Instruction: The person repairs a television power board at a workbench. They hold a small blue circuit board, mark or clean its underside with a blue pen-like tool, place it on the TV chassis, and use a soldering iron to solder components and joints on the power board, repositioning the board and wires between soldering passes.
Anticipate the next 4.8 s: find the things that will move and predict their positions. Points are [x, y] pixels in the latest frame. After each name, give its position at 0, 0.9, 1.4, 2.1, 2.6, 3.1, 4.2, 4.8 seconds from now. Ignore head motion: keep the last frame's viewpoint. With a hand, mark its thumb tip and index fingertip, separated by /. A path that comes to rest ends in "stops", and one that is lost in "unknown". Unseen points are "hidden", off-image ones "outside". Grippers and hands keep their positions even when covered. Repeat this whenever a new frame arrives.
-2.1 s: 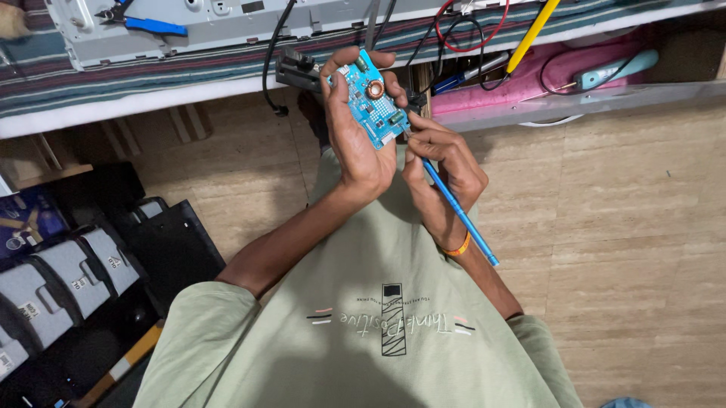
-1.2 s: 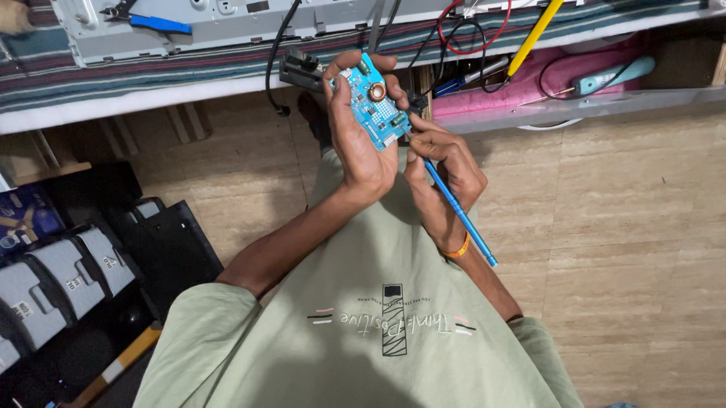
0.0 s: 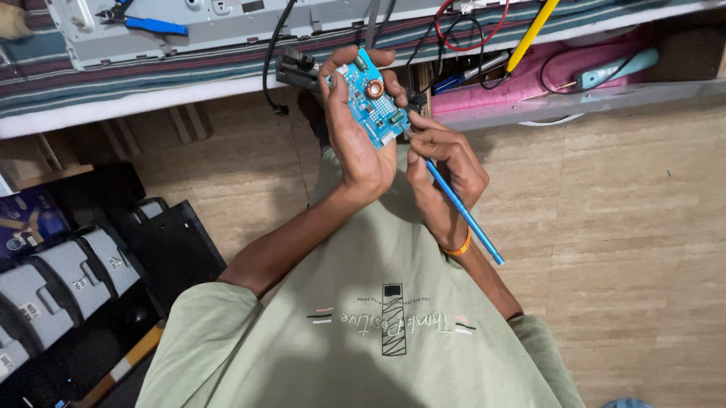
blue pen-like craft knife: [455, 199] [454, 198] [453, 197] [457, 198] [457, 195] [454, 193] [480, 180] [438, 205]
left hand: [334, 75]/[354, 57] [333, 74]/[355, 54] [334, 71]/[357, 56] [336, 68]/[358, 50] [339, 66]/[360, 46] [342, 66]/[365, 50] [333, 66]/[353, 45] [332, 60]/[356, 40]
right hand: [411, 149]/[417, 149] [412, 147]/[419, 148] [412, 147]/[420, 147] [414, 144]/[420, 145] [416, 142]/[423, 144] [414, 145]/[422, 144] [474, 151]/[450, 115] [412, 161]/[398, 117]

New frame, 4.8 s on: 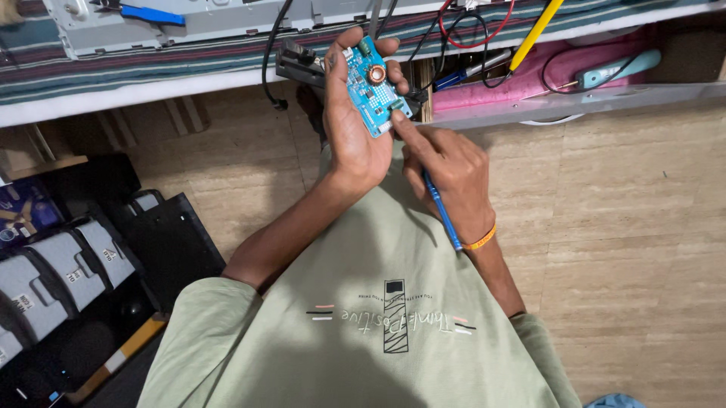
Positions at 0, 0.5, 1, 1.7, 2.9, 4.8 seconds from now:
small blue circuit board: [373, 87] [374, 88] [375, 85] [377, 87] [346, 106] [304, 103]
blue pen-like craft knife: [438, 204] [439, 198] [511, 183] [575, 138] hidden outside
left hand: [334, 55]/[359, 35] [342, 53]/[371, 41] [345, 48]/[375, 36] [342, 51]/[375, 31] [311, 69]/[339, 55] [279, 78]/[298, 61]
right hand: [413, 159]/[399, 114] [406, 151]/[403, 118] [500, 117]/[500, 109] [537, 105]/[555, 102] unknown

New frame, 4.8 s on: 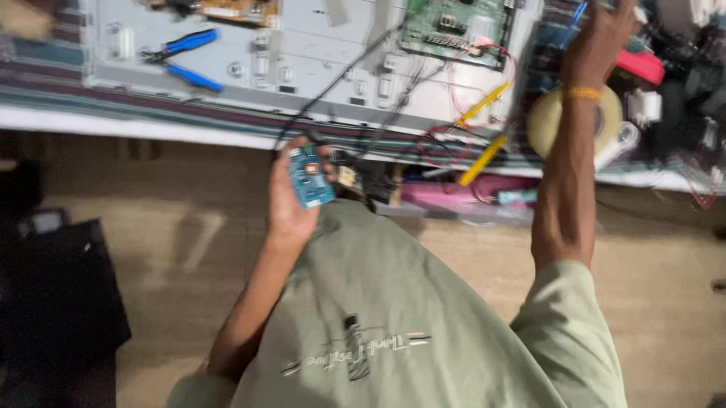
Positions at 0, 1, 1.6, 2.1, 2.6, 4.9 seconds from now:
small blue circuit board: [310, 176] [298, 16] [292, 8] stops
left hand: [286, 148]/[305, 139] [279, 77]/[283, 66] [199, 35]/[206, 38] unknown
right hand: [594, 13]/outside [335, 81]/[342, 43] [361, 53]/[370, 37] [348, 78]/[351, 68] [385, 103]/[389, 95] [566, 226]/[580, 241]

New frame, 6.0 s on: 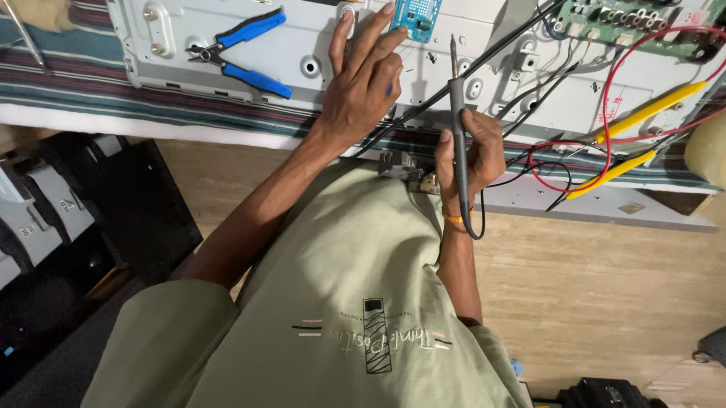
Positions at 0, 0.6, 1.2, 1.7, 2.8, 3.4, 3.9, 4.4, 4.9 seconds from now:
grey soldering iron: [458, 125] [448, 121] [441, 115] [445, 112] [443, 112] [442, 112] [443, 112] [467, 114] [477, 107]
small blue solder spool: [389, 88] [392, 85] [393, 86] [397, 88] [396, 86] [397, 86] [396, 85] [387, 85] [177, 19]
left hand: [388, 65]/[395, 65] [394, 67]/[396, 61] [394, 72]/[397, 61] [394, 75]/[399, 63] [394, 74]/[400, 55] [399, 76]/[400, 56] [395, 73]/[398, 58] [400, 64]/[396, 56] outside
right hand: [450, 129]/[466, 115] [440, 126]/[455, 119] [433, 121]/[447, 114] [437, 122]/[451, 113] [436, 121]/[448, 115] [434, 121]/[445, 114] [435, 122]/[446, 117] [457, 129]/[474, 121] [470, 121]/[487, 111]

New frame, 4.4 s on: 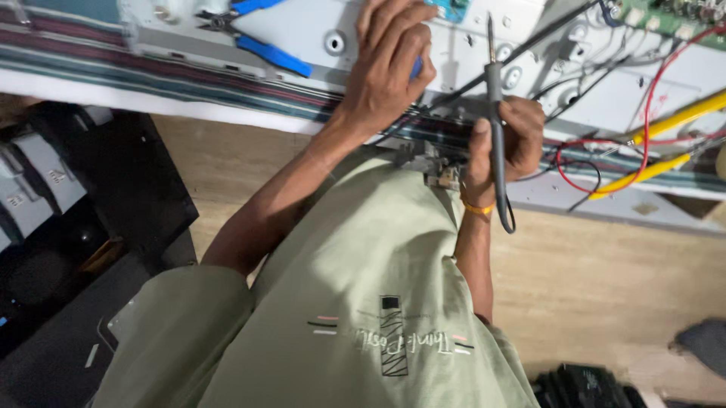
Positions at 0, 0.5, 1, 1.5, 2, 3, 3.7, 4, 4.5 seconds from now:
small blue circuit board: [451, 9] [451, 9] [451, 9] [451, 9] [451, 9] outside outside outside outside
grey soldering iron: [496, 104] [508, 97] [562, 22] outside outside outside outside outside outside
small blue solder spool: [416, 68] outside outside outside stops
left hand: [428, 44]/[427, 35] outside outside outside outside outside outside outside outside
right hand: [484, 120]/[502, 112] [499, 112]/[518, 102] [510, 27]/[538, 20] [468, 15]/outside outside outside outside outside outside

